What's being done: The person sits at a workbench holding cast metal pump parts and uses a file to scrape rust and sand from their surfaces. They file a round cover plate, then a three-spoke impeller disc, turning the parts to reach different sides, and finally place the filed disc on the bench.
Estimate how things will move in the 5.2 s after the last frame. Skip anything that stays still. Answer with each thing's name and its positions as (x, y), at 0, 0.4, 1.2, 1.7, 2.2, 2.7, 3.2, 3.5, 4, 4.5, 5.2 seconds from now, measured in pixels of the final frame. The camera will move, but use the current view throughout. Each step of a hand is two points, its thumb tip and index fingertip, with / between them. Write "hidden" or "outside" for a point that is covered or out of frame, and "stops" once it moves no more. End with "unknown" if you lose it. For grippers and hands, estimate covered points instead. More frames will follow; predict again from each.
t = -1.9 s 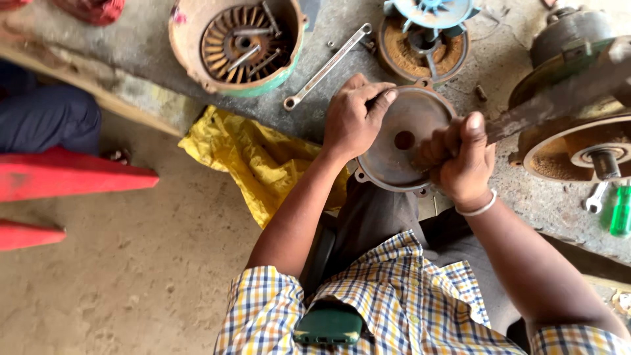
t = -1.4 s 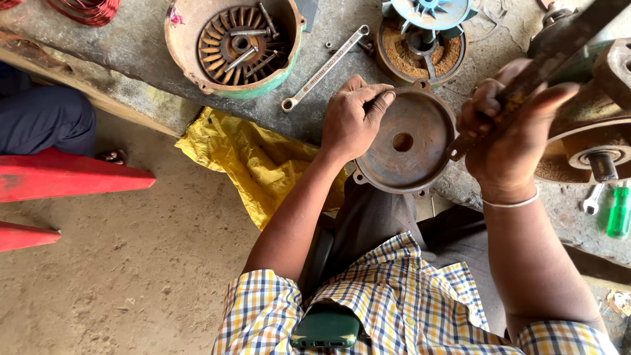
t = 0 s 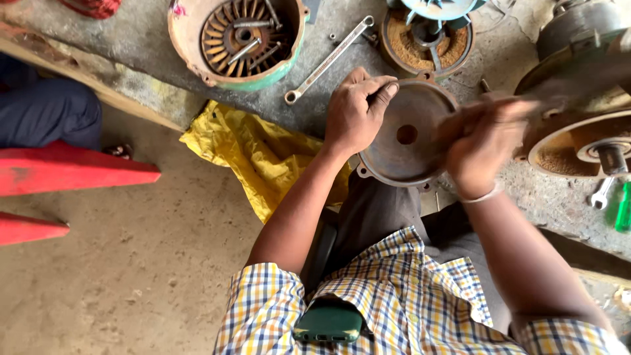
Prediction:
long flat metal file: (542, 97) (542, 125) (517, 98) (516, 90) (520, 90) (526, 120) (543, 124) (550, 119) (557, 128) (549, 128) (554, 125)
right hand: (526, 110)/(482, 123) (562, 116)/(495, 142) (507, 107)/(461, 135) (497, 97)/(448, 117) (505, 91)/(455, 120) (498, 124)/(467, 133) (548, 114)/(497, 137) (564, 120)/(505, 139) (545, 127)/(493, 140) (552, 120)/(498, 144) (536, 128)/(486, 137)

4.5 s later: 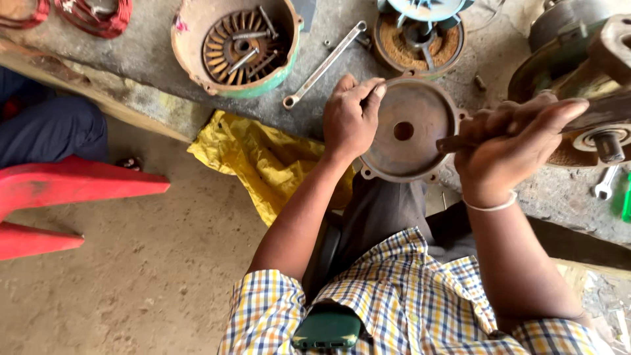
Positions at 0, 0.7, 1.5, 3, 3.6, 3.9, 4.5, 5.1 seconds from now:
long flat metal file: (547, 120) (553, 117) (550, 101) (529, 86) (549, 102) (528, 87) (555, 85) (515, 84)
right hand: (549, 112)/(498, 139) (534, 121)/(486, 133) (546, 104)/(484, 119) (525, 85)/(484, 115) (544, 95)/(496, 123) (527, 87)/(482, 125) (554, 78)/(498, 104) (506, 82)/(467, 122)

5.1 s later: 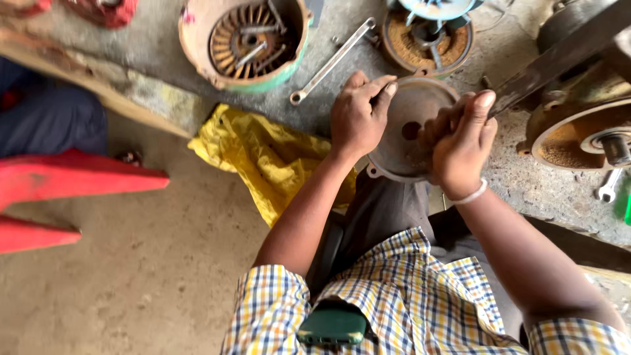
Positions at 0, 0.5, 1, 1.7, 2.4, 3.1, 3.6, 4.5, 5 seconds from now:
long flat metal file: (523, 85) (534, 102) (555, 121) (523, 95) (571, 247) (518, 263) (430, 222) (440, 216) (460, 215)
left hand: (394, 84)/(393, 75) (394, 86)/(392, 77) (392, 84)/(389, 77) (393, 86)/(392, 77) (380, 87)/(387, 78) (365, 97)/(373, 87) (412, 215)/(421, 198) (365, 150)/(372, 148) (443, 198)/(454, 169)
right hand: (513, 83)/(473, 122) (529, 106)/(492, 118) (535, 124)/(498, 128) (500, 108)/(460, 128) (561, 234)/(539, 231) (493, 261)/(480, 252) (438, 243)/(424, 233) (431, 217)/(427, 208) (443, 231)/(435, 224)

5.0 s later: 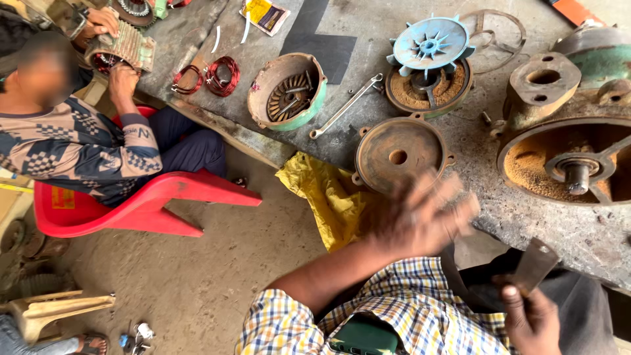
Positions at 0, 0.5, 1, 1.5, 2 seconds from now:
long flat metal file: (530, 271) (494, 249) (484, 246) (484, 247) (487, 250)
round metal cover plate: (399, 157) (380, 140) stops
light blue plastic fan: (430, 44) (430, 44) (434, 38) (381, 29) (378, 33)
left hand: (469, 235)/(472, 204) (386, 172)/(409, 158) (423, 63)/(417, 35) (352, 25)/(357, 14) (440, 116)/(438, 66)
right hand: (506, 286)/(497, 277) (498, 277)/(496, 267) (494, 270)/(493, 262) stops

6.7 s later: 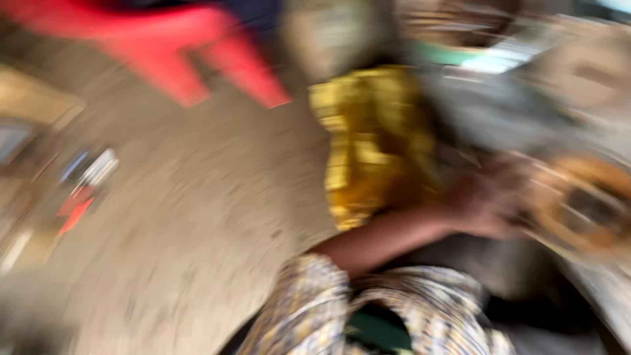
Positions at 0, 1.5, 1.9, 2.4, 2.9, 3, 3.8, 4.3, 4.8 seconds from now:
rusty three-spoke impeller disc: (582, 207) (547, 214) (548, 216) (549, 216) (550, 216) (549, 215) (554, 217) stops
left hand: (537, 230)/(541, 184) (534, 165)/(552, 158) (536, 165)/(555, 159) (537, 163)/(555, 156) (538, 165)/(556, 157) (538, 165)/(557, 157) (541, 165)/(560, 158) (541, 168)/(559, 159) (540, 170)/(558, 160)
right hand: outside (596, 338)/(564, 324) (599, 340)/(568, 332) (614, 317)/(585, 320) (621, 276)/(596, 291) (616, 269)/(593, 286) (629, 266)/(601, 283) outside/(594, 258) (607, 233)/(591, 234)

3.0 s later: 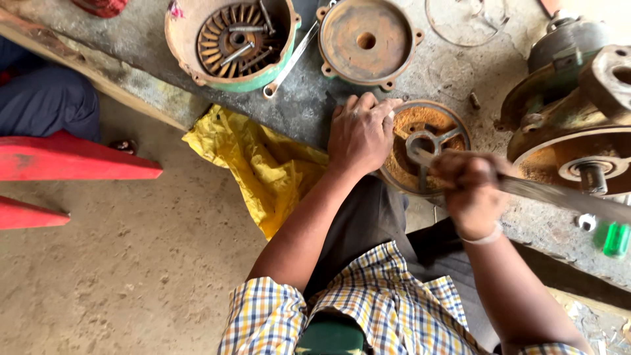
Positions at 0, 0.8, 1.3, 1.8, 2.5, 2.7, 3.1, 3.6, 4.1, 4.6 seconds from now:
long flat metal file: (527, 189) (534, 197) (532, 174) (515, 149) (554, 266) (549, 272) (536, 274) (537, 263) (542, 245) (526, 215)
rusty three-spoke impeller disc: (422, 148) (427, 148) (427, 147) (428, 146) (423, 146) (421, 151) (419, 161) (420, 155) (417, 167) (416, 169)
left hand: (391, 114)/(400, 100) (393, 113)/(402, 99) (394, 114)/(403, 99) (395, 117)/(403, 101) (401, 107)/(419, 99) (391, 116)/(411, 107) (401, 194)/(407, 146) (424, 214)/(410, 157) (415, 192)/(402, 153) (391, 132)/(400, 119)
right hand: (482, 168)/(477, 188) (486, 161)/(480, 183) (484, 150)/(466, 165) (457, 147)/(451, 151) (503, 215)/(480, 209) (500, 232)/(473, 226) (493, 236)/(473, 242) (497, 214)/(473, 214) (499, 203)/(484, 225) (499, 191)/(480, 213)

